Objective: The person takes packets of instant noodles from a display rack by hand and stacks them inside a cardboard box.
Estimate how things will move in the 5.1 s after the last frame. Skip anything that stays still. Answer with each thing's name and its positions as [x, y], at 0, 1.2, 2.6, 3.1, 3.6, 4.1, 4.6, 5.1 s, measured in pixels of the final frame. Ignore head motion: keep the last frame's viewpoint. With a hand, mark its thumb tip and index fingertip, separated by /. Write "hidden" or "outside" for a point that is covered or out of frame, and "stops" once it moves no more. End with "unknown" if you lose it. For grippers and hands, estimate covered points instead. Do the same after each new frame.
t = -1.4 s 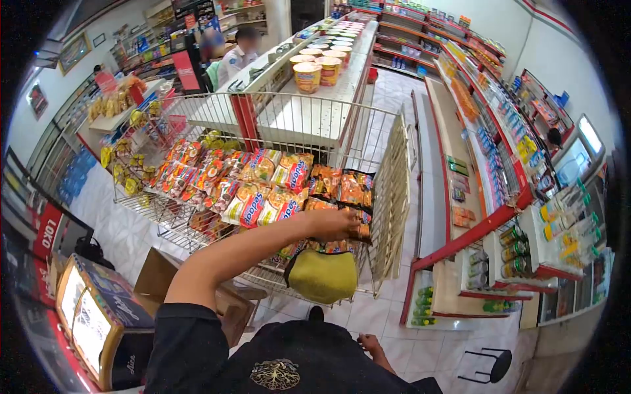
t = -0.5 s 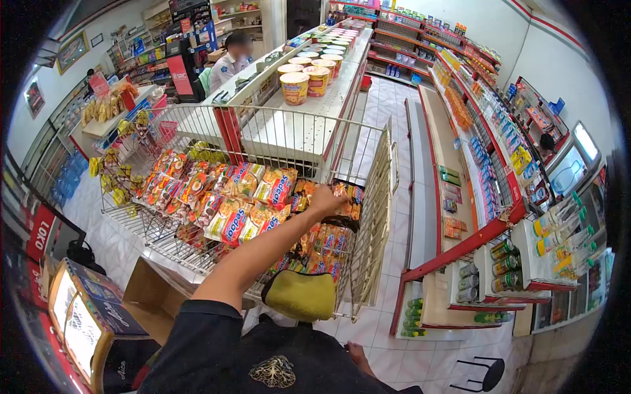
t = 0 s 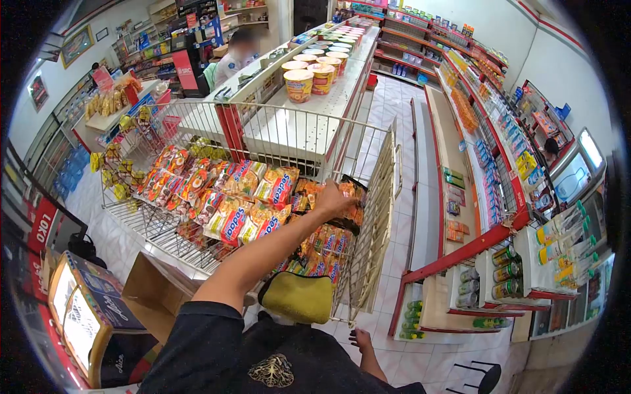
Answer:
black and orange noodle packet: [345, 204] [176, 271] [209, 305] stops
black and orange noodle packet: [352, 195] [187, 269] [253, 342] [184, 323] [198, 325] [203, 327] stops
left hand: [355, 200]/[332, 187] [158, 274]/[154, 240] [209, 312]/[207, 310] [179, 316]/[189, 312] [209, 302]/[207, 298] [212, 307]/[208, 303] [171, 303]/[172, 300] [171, 306]/[174, 305]
right hand: [355, 327]/[350, 332] [284, 329]/[288, 329] [262, 342]/[266, 341] [189, 324]/[194, 321] [229, 344]/[232, 347] [227, 343]/[231, 345] [245, 213]/[260, 219] [298, 230]/[321, 228]

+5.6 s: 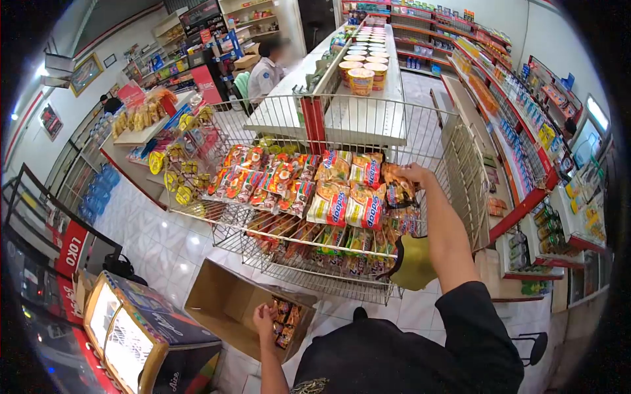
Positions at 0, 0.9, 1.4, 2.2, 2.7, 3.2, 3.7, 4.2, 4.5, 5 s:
black and orange noodle packet: [399, 191] [419, 188] [275, 324] [239, 324] [258, 313] [247, 311] [247, 311] hidden hidden hidden
black and orange noodle packet: [393, 174] [404, 166] [263, 297] [227, 389] [249, 389] [238, 362] [244, 321] [272, 310] [278, 306] [278, 306]
left hand: [265, 306]/[267, 303] [263, 293]/[267, 291] [262, 322]/[258, 300] outside/[220, 389] [251, 390]/[244, 393] [241, 365]/[229, 364] [235, 328]/[222, 328] [242, 348]/[235, 347] [245, 348]/[236, 345] [230, 320]/[233, 321]
right hand: [393, 176]/[403, 175] [405, 178]/[420, 168] [281, 329]/[267, 279] [246, 314]/[251, 298] [267, 326]/[266, 315] [261, 330]/[254, 324] [259, 313]/[251, 302] [281, 318]/[269, 307] [271, 318]/[264, 312] [287, 321]/[295, 322]

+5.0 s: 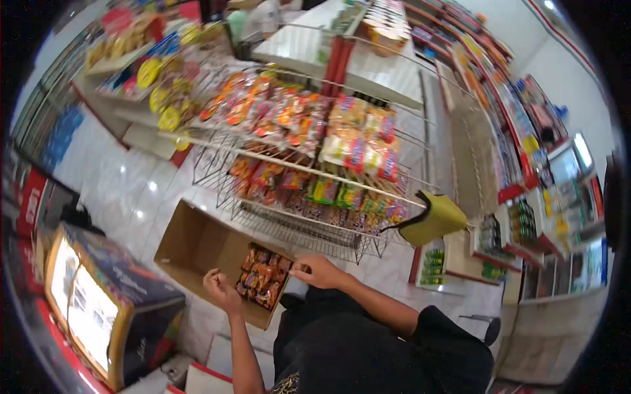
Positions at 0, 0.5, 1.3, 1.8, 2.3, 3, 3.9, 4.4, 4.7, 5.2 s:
white and yellow Sedaap noodle packet: [381, 161] [381, 161] [374, 149] [388, 148] [429, 142] [439, 190] [272, 293] [216, 330] [214, 335] [244, 366]
white and yellow Sedaap noodle packet: hidden hidden hidden hidden [438, 147] [442, 173] [288, 267] [262, 260] [252, 266] [220, 272]
left hand: [221, 275]/[222, 275] [407, 154]/[397, 149] [372, 175]/[386, 167] [385, 167]/[394, 158] [433, 174]/[449, 157] [462, 234]/[478, 190] [297, 302]/[251, 290] [214, 344]/[202, 342] [211, 347]/[209, 341] [241, 374]/[236, 371]
right hand: [294, 273]/[301, 274] [381, 269]/[383, 274] [446, 256]/[445, 253] [515, 221]/[515, 217] [464, 167]/[454, 149] [460, 212]/[424, 174] [297, 278]/[291, 266] [263, 261]/[267, 260] [253, 269]/[257, 266] [222, 271]/[216, 264]

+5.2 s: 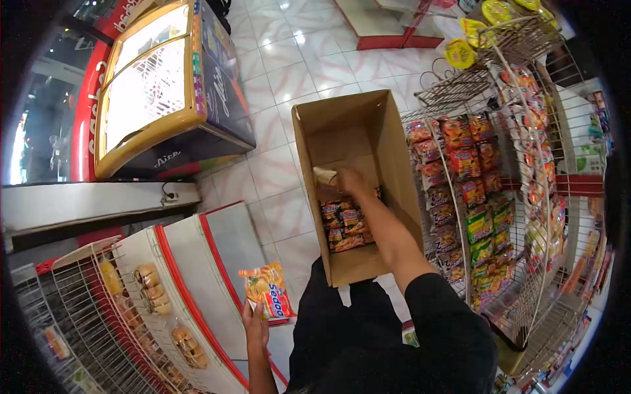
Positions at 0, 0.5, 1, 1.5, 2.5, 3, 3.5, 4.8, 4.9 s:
white and yellow Sedaap noodle packet: [266, 292] [364, 173] [365, 171] [362, 177] stops
white and yellow Sedaap noodle packet: [539, 241] [539, 241] [539, 241] [539, 241] [539, 241] [539, 241] [536, 244] [540, 338] [540, 339]
left hand: [259, 302]/[254, 290] [348, 177]/[341, 163] [357, 170]/[357, 159] [352, 174]/[355, 162] [362, 152]/[359, 151] [402, 207]/[394, 207] [459, 227]/[453, 227] [544, 262]/[562, 262] [542, 257]/[562, 261]
right hand: [336, 182]/[335, 169] [384, 201]/[385, 193] [415, 259]/[413, 255] [415, 259]/[412, 256] [422, 264]/[421, 261] [572, 297]/[573, 296] [540, 248]/[543, 227] [527, 349]/[549, 339] [527, 350]/[549, 339]

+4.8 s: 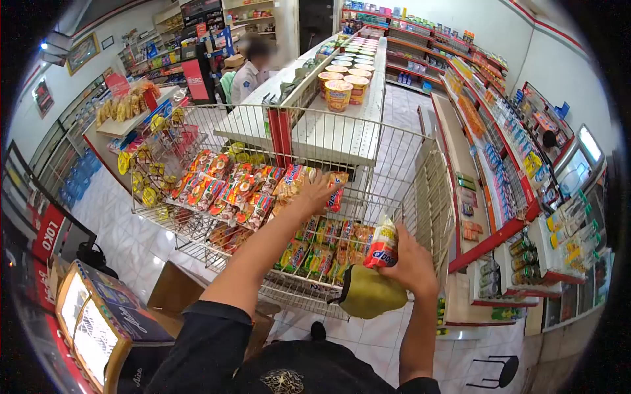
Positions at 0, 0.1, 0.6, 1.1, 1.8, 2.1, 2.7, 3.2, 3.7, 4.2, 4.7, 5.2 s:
white and yellow Sedaap noodle packet: [383, 244] [382, 245] [379, 248] [378, 236] [222, 349] [223, 342] [222, 321] [215, 304] [221, 304] stops
white and yellow Sedaap noodle packet: [330, 189] [330, 189] [331, 191] [266, 201] [169, 358] [158, 369] [172, 347] [163, 340] [160, 317] [208, 324] stops
left hand: [325, 210]/[341, 182] [326, 208]/[342, 181] [327, 205]/[342, 180] [232, 214]/[248, 201] [155, 362]/[165, 347] [149, 373]/[154, 360] [166, 346]/[163, 341] [161, 340]/[158, 333] [159, 318]/[157, 310] [210, 323]/[208, 316] [226, 330]/[223, 327] [192, 310]/[193, 305]
right hand: [382, 270]/[401, 225] [381, 270]/[400, 225] [379, 272]/[395, 225] [368, 268]/[400, 216] [217, 346]/[218, 333] [223, 333]/[221, 334] [225, 316]/[231, 318] [213, 302]/[226, 305] [218, 312]/[224, 305] [220, 329]/[226, 326] [214, 339]/[219, 335] [244, 344]/[253, 342]

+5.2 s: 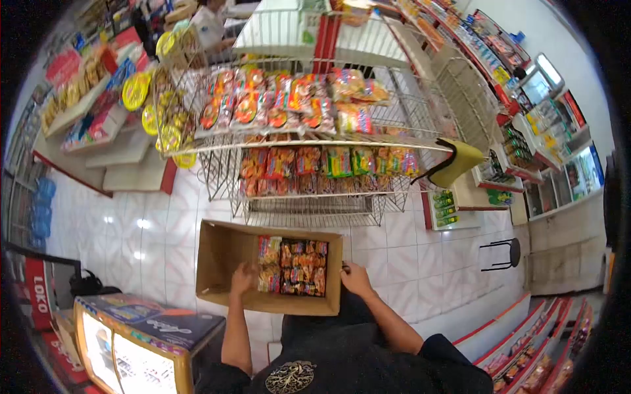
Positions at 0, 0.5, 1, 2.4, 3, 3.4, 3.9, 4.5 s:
white and yellow Sedaap noodle packet: [347, 84] [347, 84] [347, 84] [351, 66] [349, 101] [373, 172] [325, 308] [305, 331]
white and yellow Sedaap noodle packet: [373, 93] [373, 93] [373, 93] [363, 91] [385, 78] [430, 70] [380, 226] [287, 261]
left hand: [254, 268]/[249, 262] [317, 267]/[313, 269] [429, 150]/[415, 160] [357, 75]/[341, 62] [350, 104]/[325, 96] [375, 177]/[352, 168] [327, 309]/[314, 310] [308, 335]/[296, 335]
right hand: [341, 268]/[346, 262] [366, 260]/[365, 258] [452, 217]/[451, 221] [377, 88]/[386, 89] [389, 73]/[396, 65] [450, 69]/[436, 60] [391, 221]/[377, 213] [289, 258]/[290, 254]

